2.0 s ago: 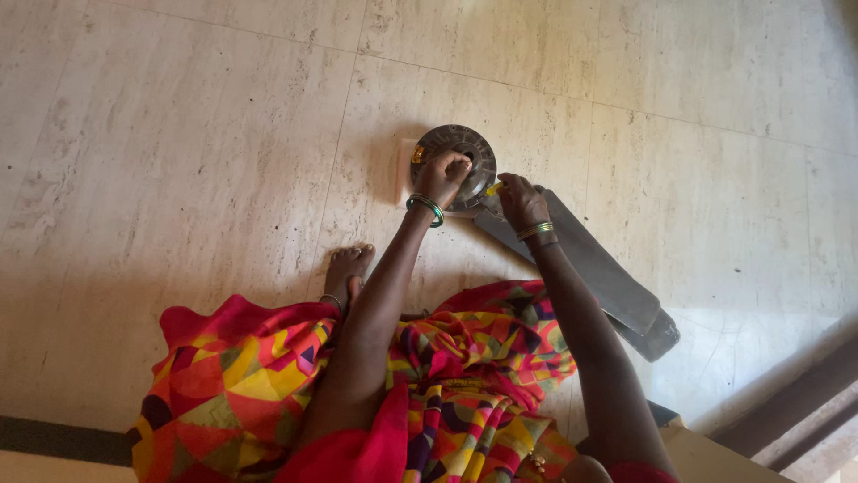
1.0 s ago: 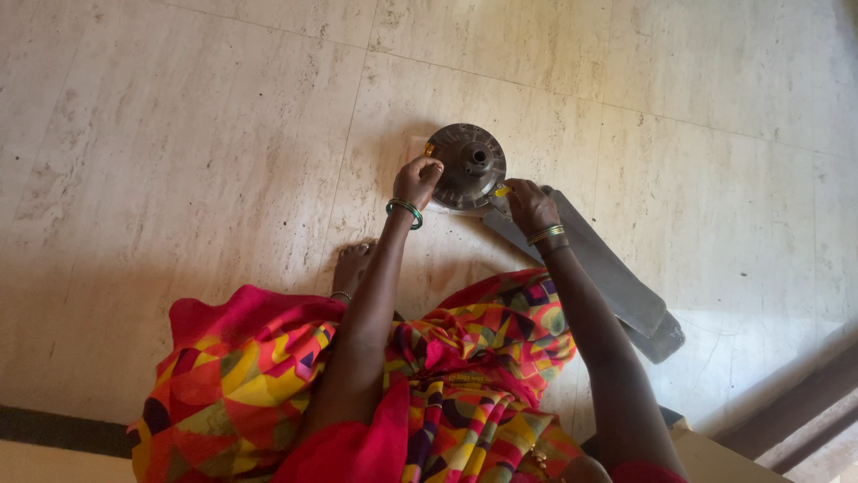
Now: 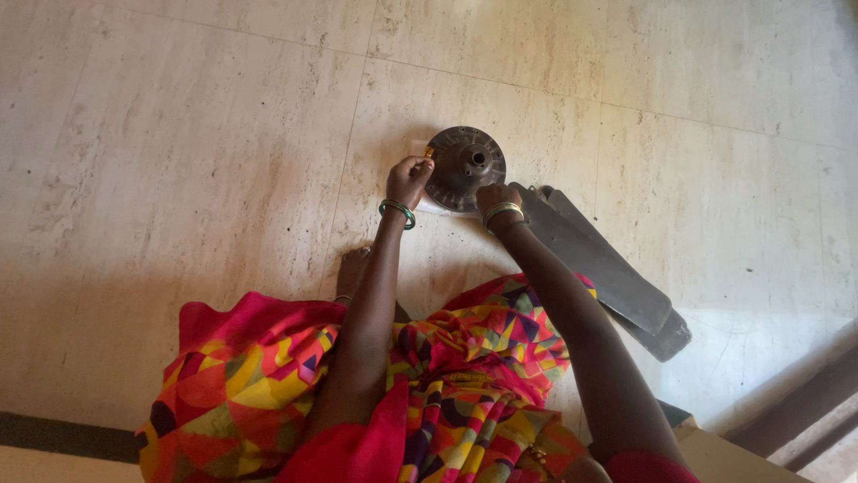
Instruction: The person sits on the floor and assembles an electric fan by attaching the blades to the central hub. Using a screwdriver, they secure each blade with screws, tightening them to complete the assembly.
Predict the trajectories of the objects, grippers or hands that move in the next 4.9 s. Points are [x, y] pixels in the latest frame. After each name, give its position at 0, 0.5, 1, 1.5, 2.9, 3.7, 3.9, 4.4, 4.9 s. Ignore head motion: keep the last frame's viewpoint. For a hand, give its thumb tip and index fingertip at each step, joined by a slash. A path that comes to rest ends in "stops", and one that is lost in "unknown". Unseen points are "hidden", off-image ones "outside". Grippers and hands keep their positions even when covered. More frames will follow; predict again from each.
yellow-handled screwdriver: [500, 201] [508, 214] [516, 228] [515, 242] [527, 237] [542, 240] [539, 245] [533, 242] [521, 241]
left hand: [431, 164]/[431, 163] [421, 163]/[425, 155] [416, 140]/[426, 140] [427, 149]/[430, 140] [461, 156]/[465, 162] [465, 160]/[474, 169] [467, 163]/[477, 164] [530, 134]/[539, 130] [545, 153]/[550, 147]
right hand: [486, 200]/[488, 202] [499, 199]/[498, 199] [516, 232]/[511, 236] [517, 251]/[520, 248] [532, 247]/[521, 245] [537, 238]/[523, 246] [538, 243]/[522, 249] [526, 249]/[516, 253] [513, 247]/[506, 249]

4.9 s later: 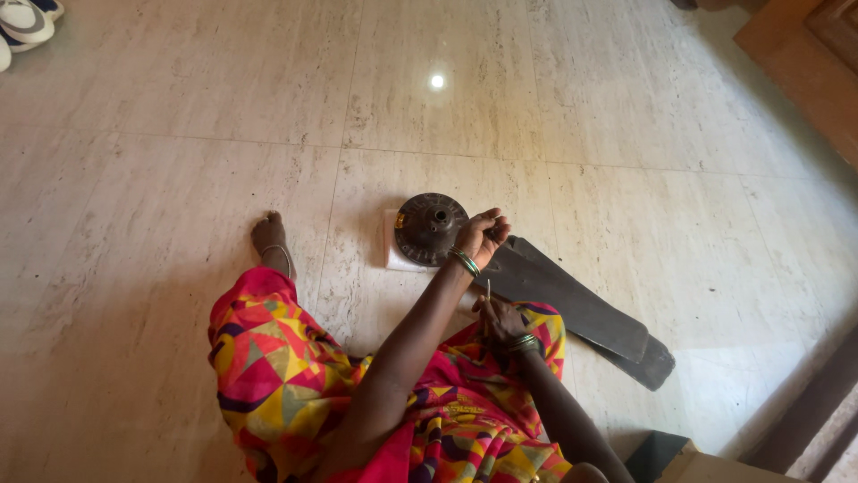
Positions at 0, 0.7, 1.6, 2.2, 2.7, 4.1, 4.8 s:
yellow-handled screwdriver: [488, 298] [494, 289] [528, 292] [626, 381] [553, 260] [635, 230] [613, 243]
dark brown fan blade: [653, 366] [653, 366] [653, 366] [653, 366] [596, 313] [636, 318] [642, 331]
left hand: [493, 218]/[497, 212] [395, 288]/[404, 300] [388, 288]/[395, 292] [410, 302]/[417, 318] [417, 309]/[421, 318] [432, 320]/[424, 339] [479, 283]/[479, 291]
right hand: [481, 305]/[476, 308] [488, 300]/[483, 295] [526, 282]/[523, 278] [639, 355]/[631, 358] [546, 258]/[547, 260] [617, 232]/[622, 232] [596, 247]/[601, 245]

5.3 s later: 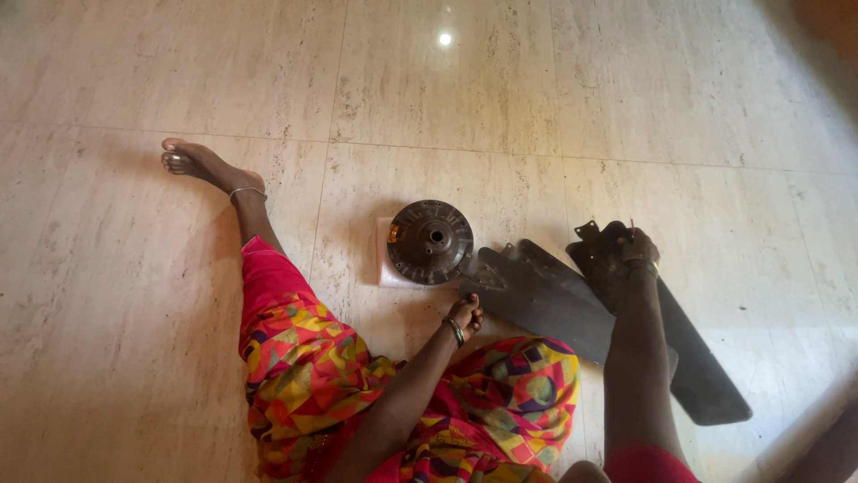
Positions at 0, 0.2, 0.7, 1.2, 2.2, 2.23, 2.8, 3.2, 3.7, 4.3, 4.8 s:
yellow-handled screwdriver: [631, 229] [646, 212] [590, 211] [512, 210] [421, 326] [420, 327] [472, 362] [462, 363] [459, 358] [461, 356] [461, 349]
dark brown fan blade: [669, 327] [700, 297] [649, 161] [399, 184] [307, 354] stops
left hand: [479, 288]/[480, 297] [479, 288]/[479, 298] [478, 287]/[481, 295] [435, 283]/[435, 261] [365, 318]/[376, 342] [366, 317]/[376, 342] [402, 329]/[410, 326] [409, 327]/[415, 326] [403, 316]/[409, 320] [401, 321]/[412, 321] [395, 316]/[408, 323]
right hand: [614, 232]/[624, 225] [633, 213]/[639, 204] [693, 143]/[699, 136] [548, 166]/[545, 176] [422, 287]/[425, 294] [421, 287]/[423, 296] [466, 334]/[452, 339] [458, 334]/[448, 337] [456, 330]/[447, 329] [454, 328]/[444, 328] [459, 323]/[447, 323]

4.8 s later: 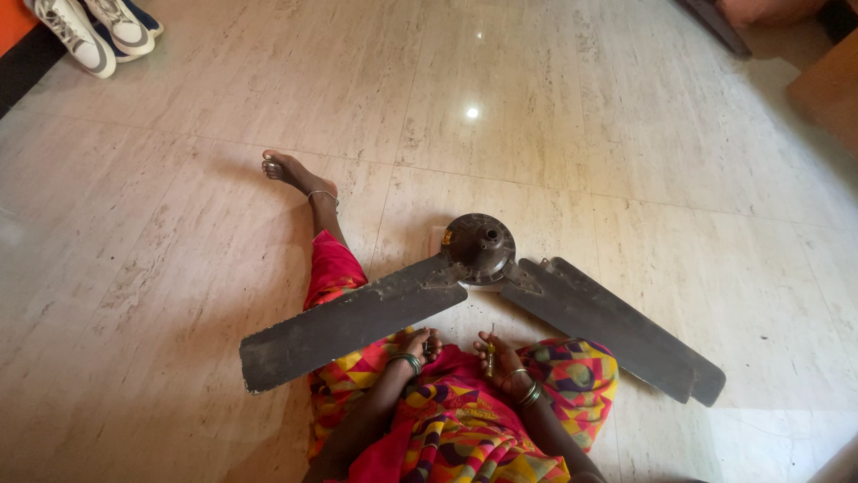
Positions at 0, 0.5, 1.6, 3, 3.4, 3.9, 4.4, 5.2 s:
yellow-handled screwdriver: [489, 356] [491, 351] [495, 347] [497, 319] [522, 311] [579, 319] [545, 312] [537, 313]
left hand: [429, 320]/[441, 328] [425, 314]/[440, 327] [438, 315]/[447, 319] [453, 324]/[461, 322] [470, 311]/[478, 321] [536, 342]/[543, 355] [482, 335]/[490, 350] [495, 345]/[496, 358]
right hand: [489, 330]/[478, 330] [494, 327]/[479, 322] [490, 326]/[481, 327] [486, 322]/[488, 303] [516, 307]/[517, 293] [597, 298]/[582, 305] [553, 297]/[541, 297] [545, 297]/[532, 297]

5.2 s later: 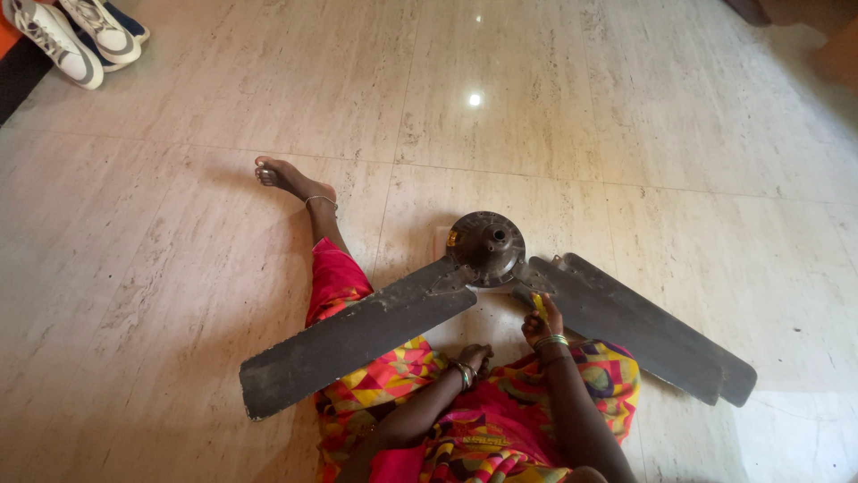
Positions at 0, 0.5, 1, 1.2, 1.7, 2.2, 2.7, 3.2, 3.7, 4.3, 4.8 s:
yellow-handled screwdriver: [538, 305] [537, 304] [535, 305] [535, 305] [534, 304] [534, 305] [538, 311] [540, 311] [535, 306] [540, 309] [578, 316]
left hand: [495, 339]/[498, 352] [490, 341]/[498, 349] [491, 343]/[496, 347] [491, 344]/[494, 348] [492, 343]/[494, 350] [492, 341]/[497, 347] [486, 330]/[491, 353] [491, 332]/[490, 348] [472, 280]/[477, 279] [492, 306]/[496, 301] [495, 323]/[502, 323]
right hand: [545, 288]/[532, 289] [538, 291]/[528, 290] [535, 292]/[526, 292] [533, 292]/[525, 293] [533, 292]/[524, 293] [535, 291]/[523, 292] [551, 290]/[525, 293] [552, 288]/[527, 295] [539, 291]/[532, 296] [552, 295]/[549, 295] [583, 317]/[611, 295]

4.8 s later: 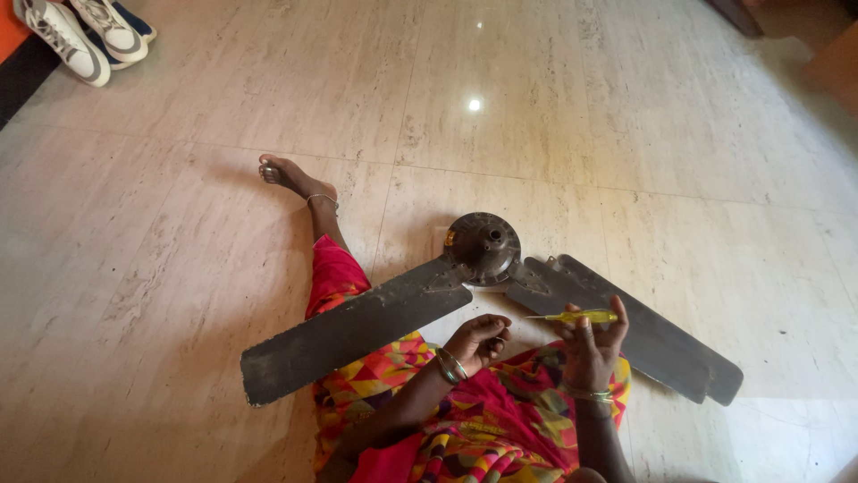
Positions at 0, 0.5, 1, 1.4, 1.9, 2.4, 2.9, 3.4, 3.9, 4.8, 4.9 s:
yellow-handled screwdriver: [579, 317] [567, 333] [568, 332] [565, 334] [567, 336] [541, 329] [549, 338] [543, 337] [554, 332] [549, 332] [547, 333]
left hand: [497, 323]/[504, 323] [500, 325]/[509, 325] [505, 329]/[513, 328] [504, 327]/[510, 327] [506, 333]/[514, 329] [484, 309]/[492, 322] [493, 317]/[496, 332] [484, 310]/[484, 334] [499, 331]/[503, 332] [488, 318]/[492, 315] [488, 318]/[493, 314]
right hand: [584, 317]/[612, 297] [569, 339]/[601, 313] [570, 341]/[602, 316] [567, 342]/[598, 316] [570, 344]/[601, 318] [563, 344]/[565, 321] [575, 346]/[568, 332] [569, 349]/[562, 333] [577, 349]/[584, 334] stops

